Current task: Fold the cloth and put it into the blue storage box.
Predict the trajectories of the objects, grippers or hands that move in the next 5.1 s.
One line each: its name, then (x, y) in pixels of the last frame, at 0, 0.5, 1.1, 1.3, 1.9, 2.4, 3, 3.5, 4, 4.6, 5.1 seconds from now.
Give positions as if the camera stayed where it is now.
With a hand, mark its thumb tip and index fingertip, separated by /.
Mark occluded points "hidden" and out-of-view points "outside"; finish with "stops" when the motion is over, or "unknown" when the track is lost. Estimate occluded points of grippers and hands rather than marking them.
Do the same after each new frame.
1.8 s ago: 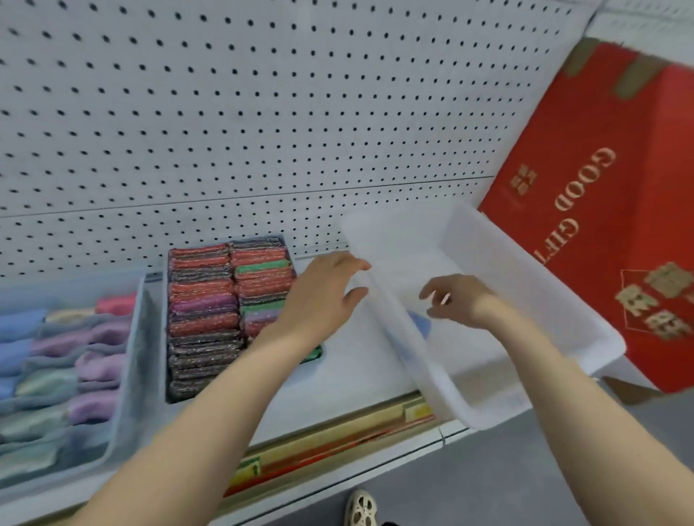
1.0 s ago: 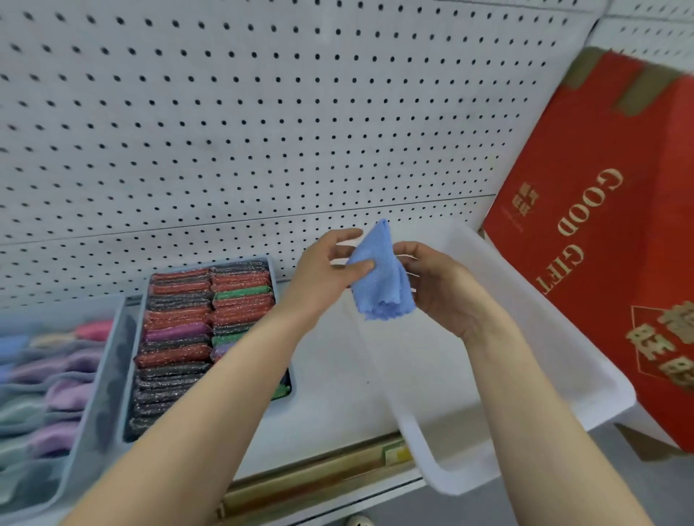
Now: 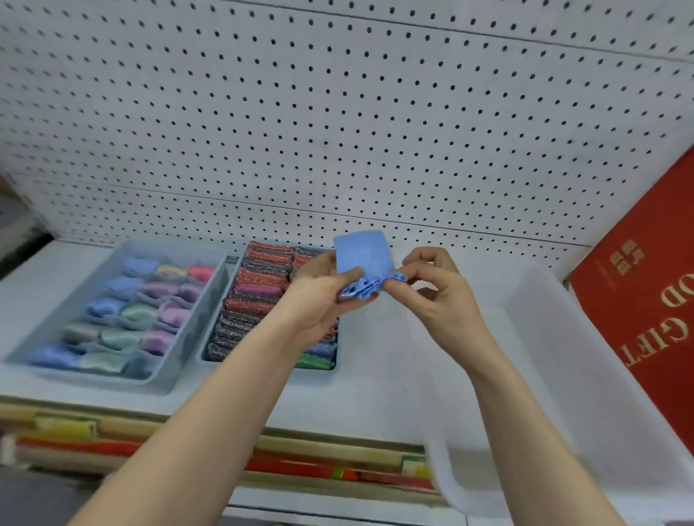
light blue cloth: (364, 261) (306, 290) (101, 313) (72, 313) (101, 360) (94, 362) (94, 336) stops
left hand: (360, 276)/(362, 261) (306, 307)/(308, 275) (123, 309)/(129, 296) (101, 312)/(105, 294) (92, 381)/(112, 356) (97, 378)/(114, 359) (141, 269)/(156, 258) (174, 268)/(175, 268) (134, 269)/(145, 269) (109, 301)/(117, 294) (140, 291)/(153, 278)
right hand: (386, 283)/(387, 284) (321, 304)/(327, 291) (164, 309)/(127, 308) (112, 314)/(113, 313) (139, 367)/(141, 355) (138, 362)/(146, 361) (195, 266)/(194, 262) (193, 263)/(198, 266) (162, 267)/(174, 266) (147, 286)/(151, 280) (180, 287)/(183, 283)

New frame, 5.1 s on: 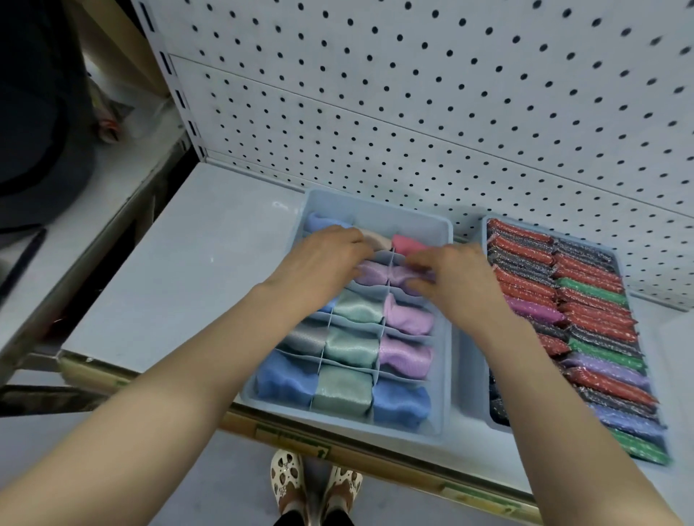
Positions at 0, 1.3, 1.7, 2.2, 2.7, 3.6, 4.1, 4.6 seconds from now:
left hand: (353, 272)/(367, 255) (356, 292)/(369, 278) (310, 293)/(321, 295) (330, 296)/(332, 294) (337, 320)/(345, 308) (344, 360)/(344, 357) (540, 301)/(531, 252) (554, 286)/(533, 239)
right hand: (409, 277)/(407, 269) (431, 326)/(420, 320) (360, 335)/(370, 331) (417, 332)/(413, 327) (402, 358)/(404, 349) (386, 369)/(396, 363) (566, 285)/(580, 250) (578, 288)/(576, 258)

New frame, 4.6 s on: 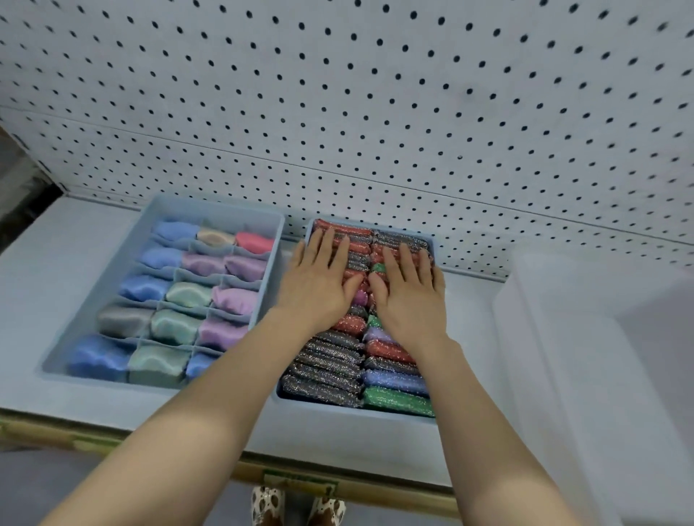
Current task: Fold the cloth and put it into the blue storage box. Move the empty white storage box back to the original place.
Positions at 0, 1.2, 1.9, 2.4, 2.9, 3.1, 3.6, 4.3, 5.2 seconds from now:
white plastic storage box: (607, 380) (607, 380) (607, 380) (540, 359) (485, 401) (430, 460) outside outside outside
blue tray of glittery scouring pads: (365, 318) (329, 315) (350, 342) (350, 342) (350, 342) (350, 342) (350, 342) (350, 342) hidden
left hand: (359, 272)/(346, 234) (280, 307)/(276, 284) (505, 367)/(493, 326) (585, 421)/(556, 406) outside outside unknown
right hand: (375, 271)/(389, 247) (338, 324)/(368, 287) (672, 370)/outside outside outside outside outside outside outside

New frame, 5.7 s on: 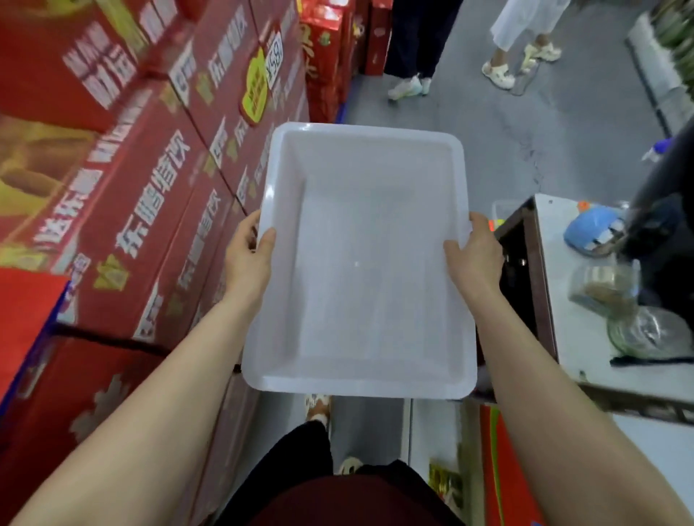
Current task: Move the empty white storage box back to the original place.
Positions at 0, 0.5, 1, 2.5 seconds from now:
white plastic storage box: (362, 262) (380, 113) (383, 14) outside
left hand: (271, 230)/(263, 210) (316, 76)/(309, 68) outside outside
right hand: (453, 241)/(465, 220) (451, 96)/(461, 81) outside outside

